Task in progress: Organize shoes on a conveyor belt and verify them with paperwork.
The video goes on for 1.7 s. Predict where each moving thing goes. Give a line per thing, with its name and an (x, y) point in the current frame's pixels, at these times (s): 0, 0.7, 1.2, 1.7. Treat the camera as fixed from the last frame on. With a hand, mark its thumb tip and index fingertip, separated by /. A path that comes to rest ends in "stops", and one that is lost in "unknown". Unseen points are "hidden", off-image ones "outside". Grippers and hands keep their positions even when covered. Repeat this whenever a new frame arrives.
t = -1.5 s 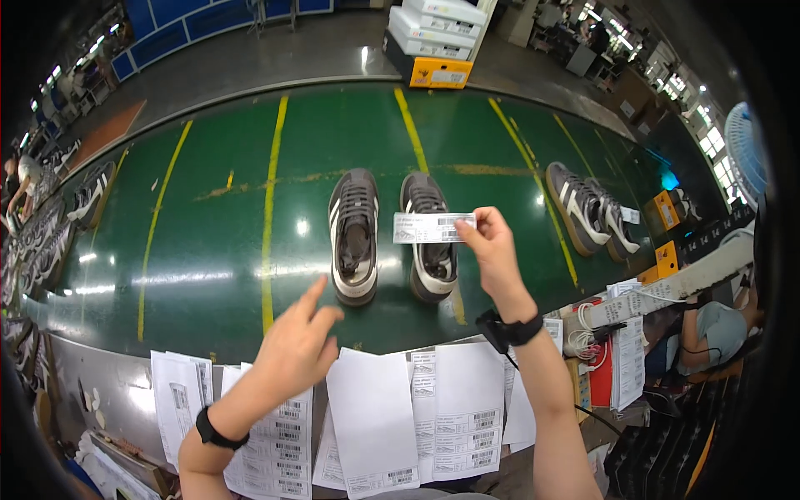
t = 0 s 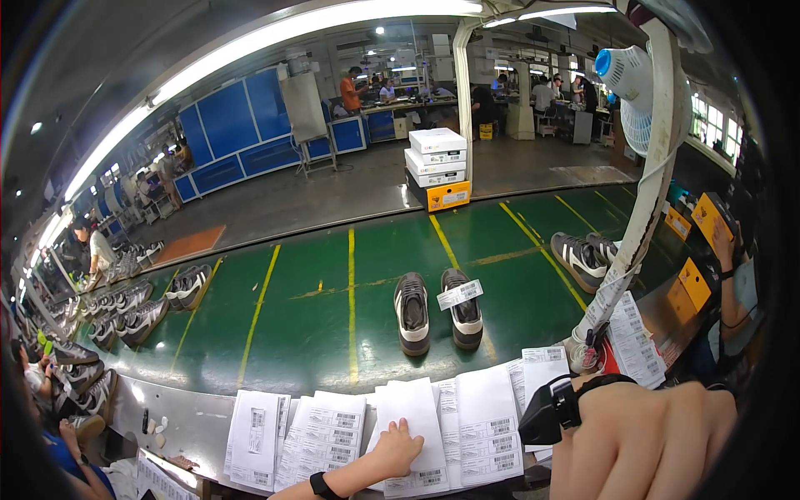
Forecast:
left hand: (408, 466)/(411, 440) (398, 458)/(402, 445) (379, 445)/(373, 433) (407, 462)/(411, 431)

